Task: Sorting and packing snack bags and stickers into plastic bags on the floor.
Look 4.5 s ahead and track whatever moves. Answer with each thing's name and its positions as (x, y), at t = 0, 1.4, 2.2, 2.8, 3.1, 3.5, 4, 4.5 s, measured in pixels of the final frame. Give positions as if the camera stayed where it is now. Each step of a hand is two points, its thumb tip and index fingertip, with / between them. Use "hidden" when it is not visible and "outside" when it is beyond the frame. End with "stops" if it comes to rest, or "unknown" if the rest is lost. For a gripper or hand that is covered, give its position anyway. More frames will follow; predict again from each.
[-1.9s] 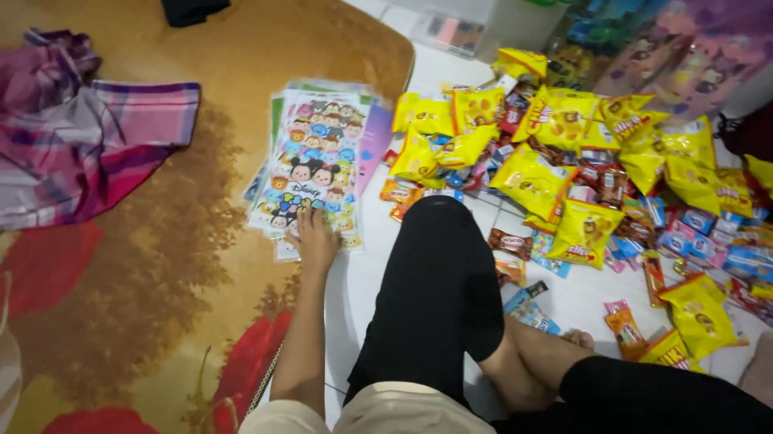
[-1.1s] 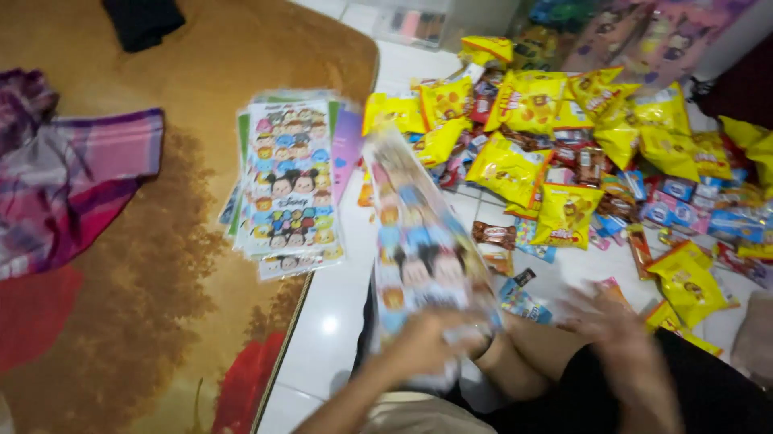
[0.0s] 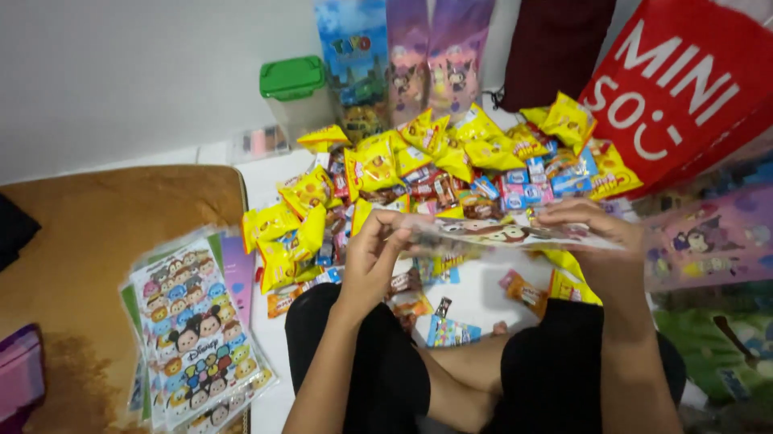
Disney Tsum Tsum plastic bag: (501, 231) (453, 240) (449, 250) (455, 237) (450, 235) (443, 234) stops
pink and blue milk carton: (513, 198) (513, 198) (513, 198) (530, 198) (490, 205) (438, 280) (440, 287) (439, 274)
left hand: (405, 229)/(410, 223) (424, 283)/(434, 274) (414, 291)/(427, 288) (415, 287)/(431, 270) (417, 292)/(426, 274) (415, 291)/(428, 273) (427, 306)/(429, 281) (420, 291)/(422, 288)
right hand: (543, 239)/(539, 224) (475, 303)/(478, 290) (520, 226)/(521, 210) (534, 204)/(538, 199) (497, 224)/(500, 197) (443, 297)/(443, 267) (448, 297)/(447, 274) (514, 247)/(519, 238)

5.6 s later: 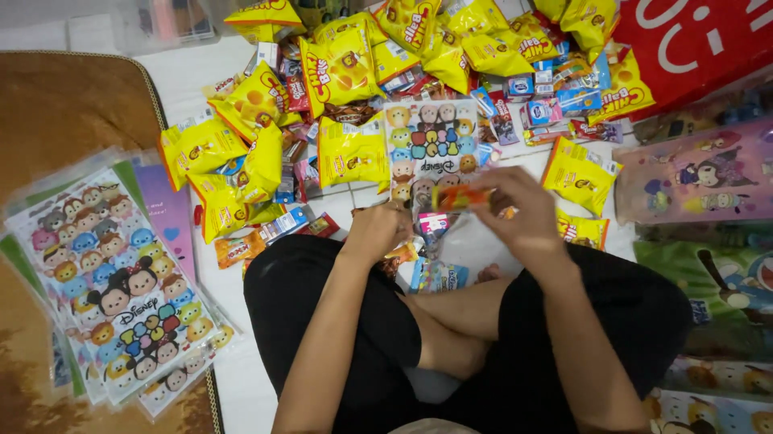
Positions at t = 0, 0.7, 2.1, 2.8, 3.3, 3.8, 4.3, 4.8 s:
orange-red wafer bar: (460, 198) (413, 219) hidden hidden hidden hidden hidden hidden
orange snack packet: (518, 226) (518, 226) (433, 214) (417, 224) (415, 219) (415, 220) (419, 221) (423, 225)
light blue candy packet: (438, 276) (438, 276) (438, 276) (438, 276) (425, 274) (460, 237) (487, 190) (507, 203)
right hand: (475, 202)/(477, 182) (424, 228)/(421, 203) (447, 203)/(456, 203) (425, 229)/(436, 229) (433, 285)/(441, 272) (464, 248)/(468, 230) (485, 200)/(497, 198) (510, 205)/(527, 211)

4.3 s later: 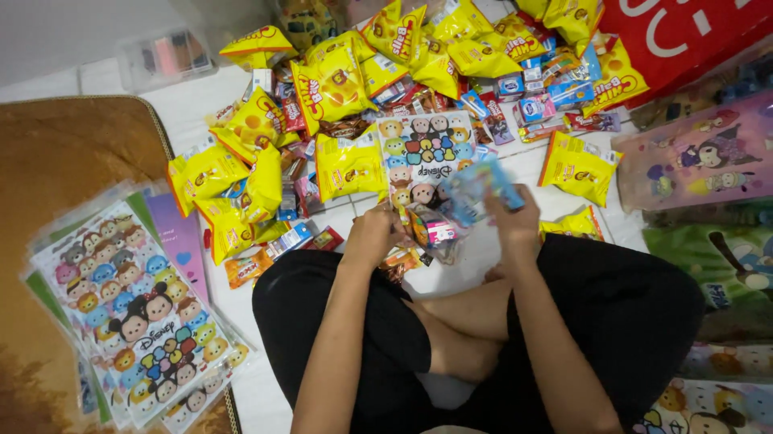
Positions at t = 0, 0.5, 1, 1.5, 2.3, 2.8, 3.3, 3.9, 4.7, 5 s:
light blue candy packet: (479, 189) (504, 201) stops
small purple snack sachet: (496, 125) (496, 125) (496, 125) (505, 142) (424, 214) (429, 221) hidden hidden hidden hidden
small pink candy: (455, 209) (455, 209) (455, 209) (455, 209) (455, 209) (455, 209) (495, 172) (522, 157) hidden hidden
right hand: (481, 199)/(493, 196) (510, 203)/(528, 207) (489, 155)/(498, 126) (496, 161)/(501, 138) (436, 223)/(435, 201) (430, 224)/(432, 216) (487, 186)/(493, 173) (488, 172)/(494, 172) (486, 99)/(478, 92) (476, 111)/(471, 104)

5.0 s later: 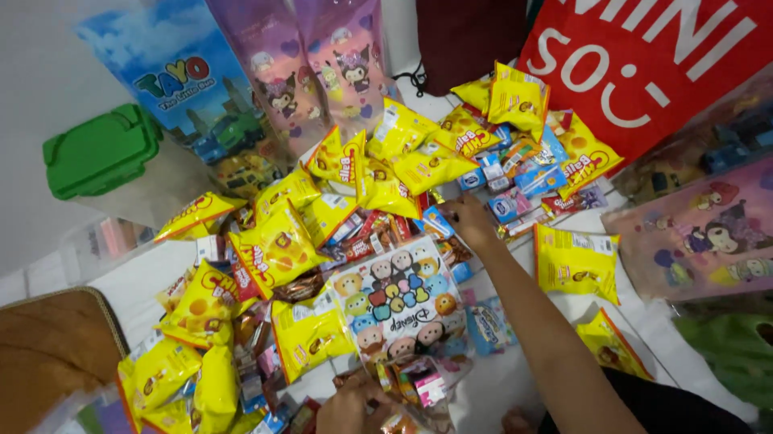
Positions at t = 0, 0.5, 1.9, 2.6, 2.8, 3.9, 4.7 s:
Disney Tsum Tsum plastic bag: (402, 311) (401, 321) outside outside outside outside outside
small dark red candy: (449, 211) (465, 270) hidden hidden hidden hidden hidden
yellow Chiki Balls snack bag: (610, 345) (610, 345) (610, 345) (610, 345) (610, 345) outside outside
left hand: (394, 407)/(390, 409) (387, 413)/(386, 408) outside outside outside outside outside
right hand: (445, 217)/(439, 212) (465, 287)/(458, 269) (512, 405)/(467, 366) outside/(539, 387) (621, 323)/(607, 281) (715, 392)/(678, 376) outside

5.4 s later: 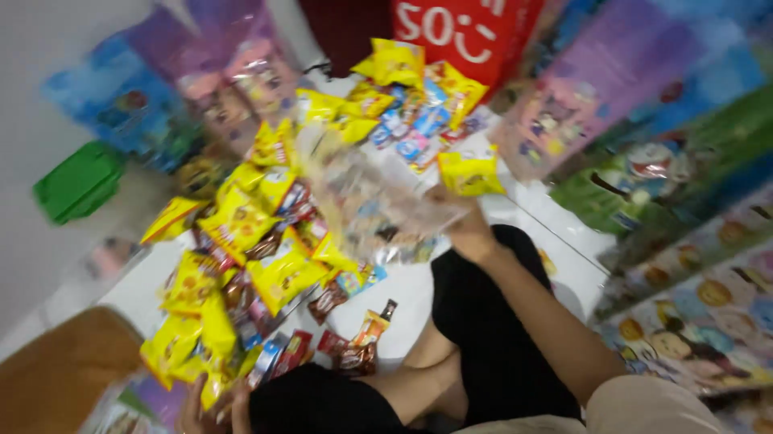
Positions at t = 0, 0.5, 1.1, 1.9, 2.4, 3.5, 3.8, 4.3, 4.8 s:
Disney Tsum Tsum plastic bag: (374, 203) (623, 166) hidden hidden hidden hidden hidden (572, 220) (572, 220)
Disney Tsum Tsum plastic bag: outside outside outside outside outside (344, 331) (352, 342) (358, 315) (348, 315)
left hand: (247, 384)/(206, 373) (275, 364)/(244, 347) outside outside outside (307, 386)/(265, 381) (300, 405)/(301, 376) (346, 342)/(337, 334) (361, 374)/(335, 343)
right hand: (433, 215)/(427, 201) (642, 193)/(646, 190) (467, 222)/(481, 217) (380, 366)/(368, 351) (379, 365)/(370, 351) (374, 275)/(367, 259) (435, 284)/(404, 289) (410, 301)/(417, 287) (408, 323)/(403, 304)

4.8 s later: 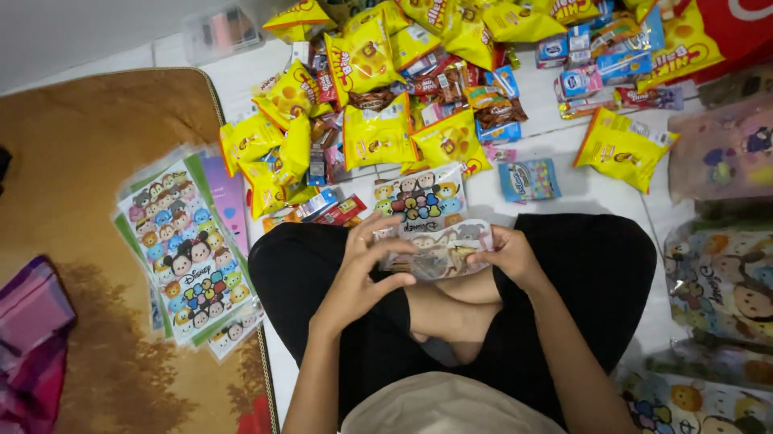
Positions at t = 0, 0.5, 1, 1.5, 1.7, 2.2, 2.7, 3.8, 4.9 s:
Disney Tsum Tsum plastic bag: (429, 223) (432, 221) (450, 200) (447, 197) (443, 202) (432, 211) (435, 196) (435, 202) (434, 181)
blue milk carton: (501, 134) (501, 134) (503, 127) (504, 139) (522, 146) (441, 240) (435, 237) (443, 245) (437, 238)
left hand: (420, 282)/(412, 240) (410, 260)/(413, 260) (414, 261)/(427, 247) (415, 255)/(427, 241) (416, 255)/(427, 238) (417, 257)/(422, 246) (411, 240)/(421, 220) (407, 241)/(416, 212) (404, 232)/(422, 213)
right hand: (465, 264)/(471, 244) (477, 248)/(464, 231) (505, 151)/(495, 123) (496, 151)/(513, 123) (515, 152)/(527, 134) (453, 248)/(448, 216) (450, 241)/(442, 223) (453, 240)/(449, 235) (547, 128)/(551, 103)

